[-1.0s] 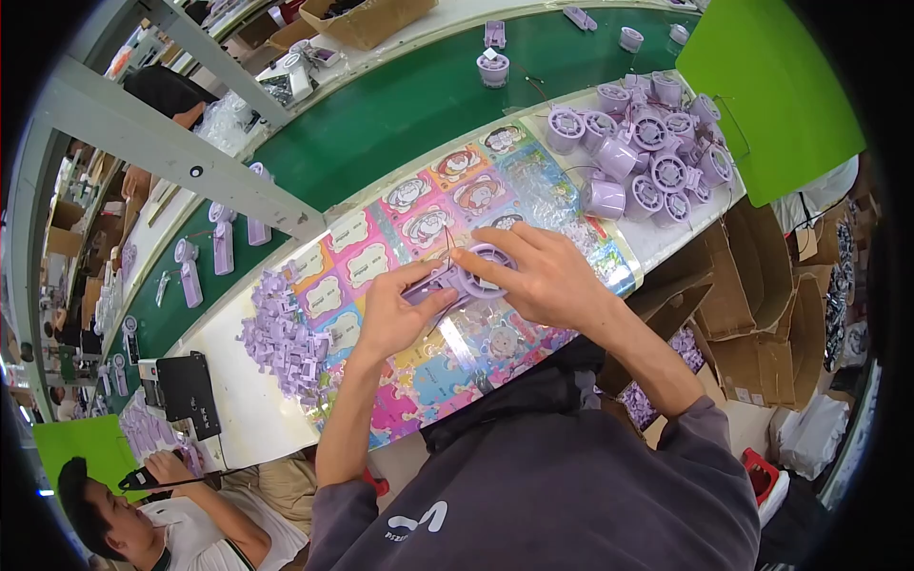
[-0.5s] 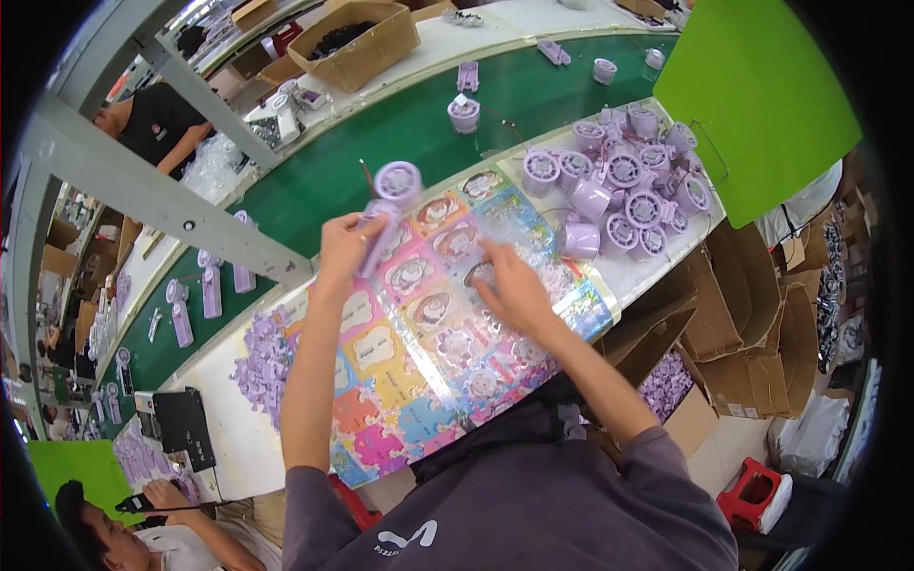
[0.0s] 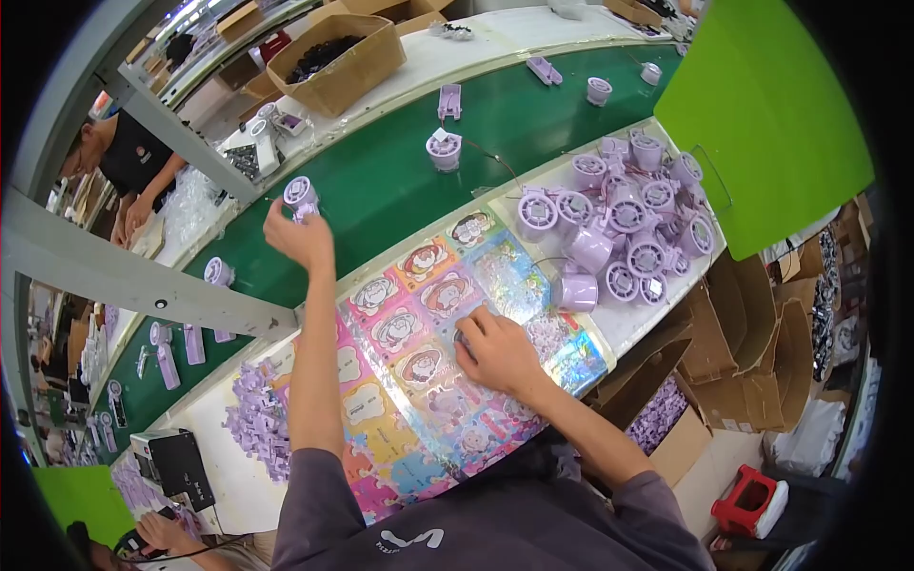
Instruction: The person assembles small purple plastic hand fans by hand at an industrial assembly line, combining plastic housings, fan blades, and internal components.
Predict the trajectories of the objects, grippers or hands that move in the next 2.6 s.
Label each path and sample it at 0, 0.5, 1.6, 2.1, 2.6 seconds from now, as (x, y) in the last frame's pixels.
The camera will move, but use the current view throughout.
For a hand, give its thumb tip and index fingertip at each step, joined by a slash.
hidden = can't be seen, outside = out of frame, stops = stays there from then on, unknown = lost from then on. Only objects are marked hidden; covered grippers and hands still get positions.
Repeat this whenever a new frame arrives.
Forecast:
purple hand fan with handle: (303, 208) (290, 229) stops
round purple fan head with wires: (444, 150) (431, 159) (379, 457) (373, 450) (381, 457)
small purple plastic clip: hidden hidden (304, 418) (384, 396) (400, 405)
left hand: (314, 208)/(290, 196) (448, 181)/(454, 163) (407, 432)/(378, 418) (401, 433)/(366, 416) (408, 443)/(376, 420)
right hand: (463, 344)/(467, 330) (462, 344)/(468, 331) (314, 419)/(302, 406) (381, 406)/(387, 387) (396, 415)/(396, 401)

